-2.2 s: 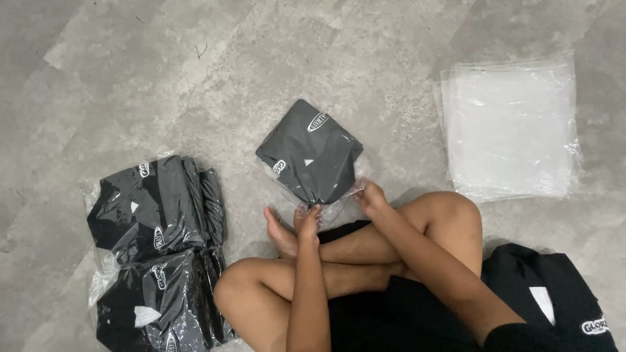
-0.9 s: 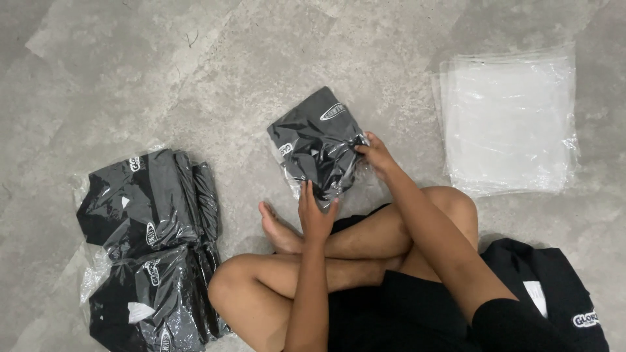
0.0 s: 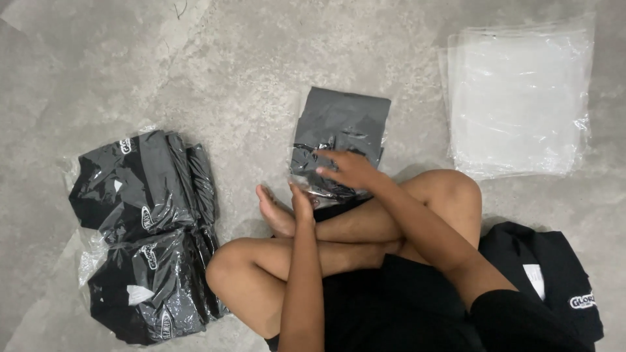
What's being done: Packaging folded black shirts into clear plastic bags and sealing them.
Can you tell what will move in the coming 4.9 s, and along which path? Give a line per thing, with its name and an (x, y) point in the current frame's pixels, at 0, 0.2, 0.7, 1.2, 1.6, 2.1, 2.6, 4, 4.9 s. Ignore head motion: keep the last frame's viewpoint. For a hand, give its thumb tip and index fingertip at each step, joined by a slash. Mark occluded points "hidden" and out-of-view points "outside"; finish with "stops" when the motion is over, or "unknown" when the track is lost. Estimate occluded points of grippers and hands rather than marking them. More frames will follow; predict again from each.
folded black shirt in clear plastic bag: (339, 140) (338, 142) (316, 120) stops
left hand: (288, 178)/(300, 181) (270, 171)/(276, 184) (308, 185)/(307, 184) (295, 188)/(273, 182) (323, 188)/(326, 173) (337, 198)/(329, 176) (334, 191)/(329, 175) (296, 185)/(299, 183) (284, 186)/(288, 181)
right hand: (316, 169)/(316, 155) (361, 146)/(385, 137) (358, 140)/(374, 124) (364, 142)/(371, 114) (354, 174)/(347, 167) (348, 188)/(348, 182) (341, 178)/(341, 172) (374, 155)/(370, 154) (383, 150)/(379, 151)

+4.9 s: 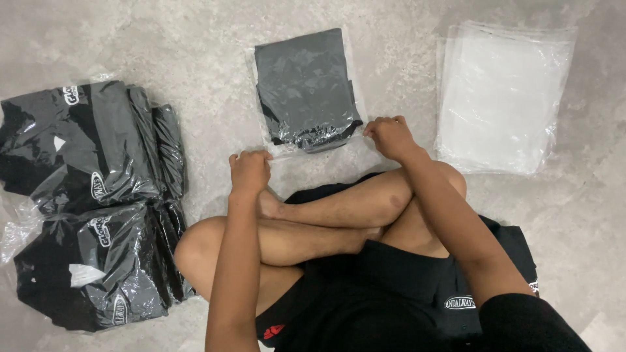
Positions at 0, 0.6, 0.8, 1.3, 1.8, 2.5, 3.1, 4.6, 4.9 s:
left hand: (264, 164)/(269, 159) (263, 149)/(267, 150) (264, 150)/(266, 151) (318, 164)/(321, 148) (308, 160)/(305, 142) (306, 162)/(302, 145) (307, 163)/(302, 145) (303, 153)/(299, 144) (301, 148)/(296, 147)
right hand: (373, 135)/(368, 136) (366, 125)/(367, 127) (364, 123)/(366, 124) (341, 143)/(338, 133) (343, 144)/(340, 131) (339, 145)/(339, 133) (339, 150)/(341, 136) (336, 145)/(339, 135) (340, 149)/(339, 132)

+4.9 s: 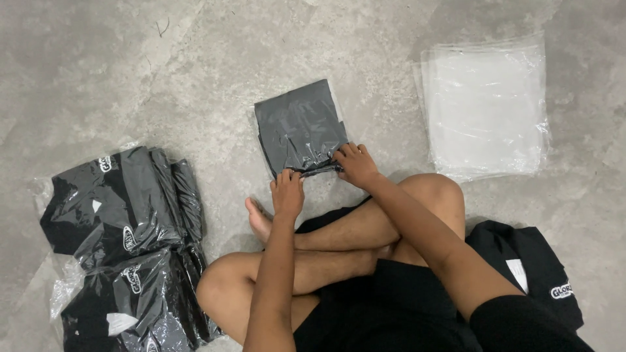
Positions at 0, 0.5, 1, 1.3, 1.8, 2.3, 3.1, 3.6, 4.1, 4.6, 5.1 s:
folded black shirt in clear plastic bag: (301, 130) (301, 134) (310, 137) (314, 137) (309, 154) (317, 165) (314, 164) (317, 149) (321, 155) (276, 178) outside
left hand: (303, 179)/(299, 178) (309, 186)/(302, 183) (318, 189)/(313, 187) (290, 176)/(271, 161) (265, 167)/(262, 169) (284, 178)/(270, 177) (278, 182)/(268, 182) (329, 199)/(326, 201) (295, 178)/(284, 177) (270, 196)/(267, 192) outside
right hand: (339, 174)/(336, 159) (340, 168)/(337, 162) (322, 187)/(317, 173) (329, 172)/(323, 167) (335, 143)/(329, 146) (341, 132)/(353, 136) (358, 137)/(375, 126) (359, 136)/(374, 123) (345, 153)/(351, 147) (322, 159)/(320, 143) (109, 269)/(89, 256)

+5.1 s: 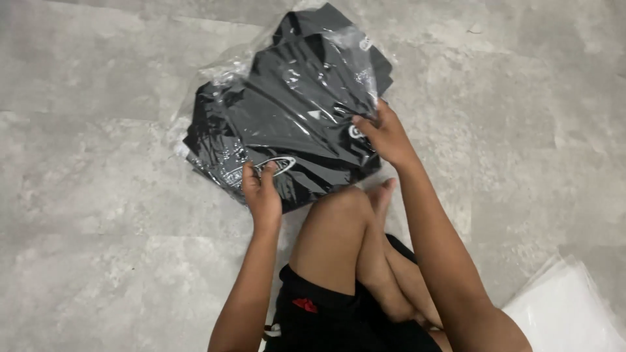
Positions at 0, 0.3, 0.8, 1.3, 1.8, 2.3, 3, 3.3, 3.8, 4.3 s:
folded black shirt in clear plastic bag: (298, 127) (246, 133) (248, 131) (239, 151) stops
folded black collared shirt: outside outside outside outside outside outside outside outside outside (529, 309)
left hand: (269, 167)/(264, 165) (238, 171)/(230, 175) (237, 168)/(193, 158) (387, 230)/(387, 216) outside outside outside outside outside (496, 299)/(501, 281)
right hand: (355, 119)/(356, 96) (277, 152)/(277, 130) (283, 149)/(286, 122) (453, 271)/(467, 260) outside outside outside outside outside outside/(551, 343)

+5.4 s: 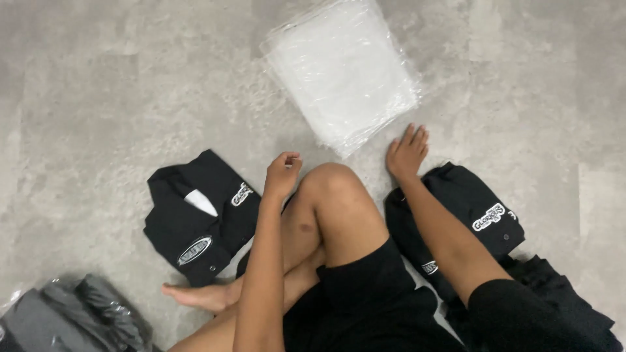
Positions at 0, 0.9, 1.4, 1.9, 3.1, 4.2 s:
clear plastic bag: hidden (280, 94) (168, 218) (138, 288) (158, 256) (126, 220)
left hand: (297, 160)/(297, 155) (220, 143)/(219, 137) (140, 276)/(141, 265) outside (152, 259)/(123, 254) (134, 258)/(138, 258)
right hand: (397, 143)/(413, 127) (397, 142)/(413, 125) (234, 159)/(206, 137) (140, 204)/(134, 206) (165, 332)/(169, 327) (215, 177)/(220, 169)

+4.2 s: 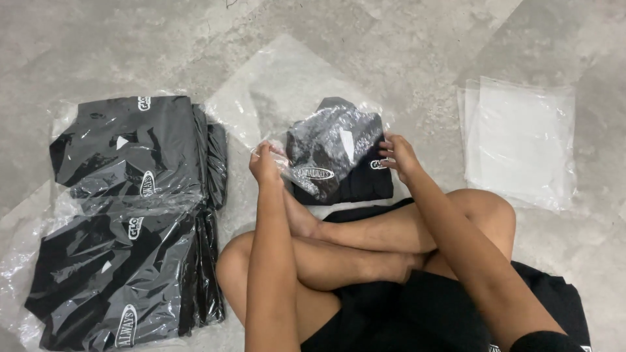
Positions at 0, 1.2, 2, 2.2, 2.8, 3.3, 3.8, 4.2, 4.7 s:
folded black collared shirt: (338, 155) (374, 152) (400, 158) (397, 158) (401, 156) (400, 160) (401, 161) (401, 154) (400, 160)
clear plastic bag: (293, 112) (279, 121) (283, 131) (284, 131) (287, 120) (299, 106) (302, 112) stops
left hand: (265, 144)/(266, 147) (316, 156)/(297, 146) (331, 171)/(320, 157) (349, 176)/(338, 158) (366, 184)/(354, 190) (359, 158)/(348, 156) (373, 178)/(355, 173) (375, 171)/(354, 172) (361, 166)/(351, 171)
right hand: (388, 135)/(385, 135) (371, 181)/(381, 163) (369, 197)/(375, 165) (367, 197)/(372, 164) (381, 132)/(378, 107) (378, 135)/(376, 117) (386, 142)/(375, 121) (391, 129)/(387, 122) (364, 195)/(368, 140)

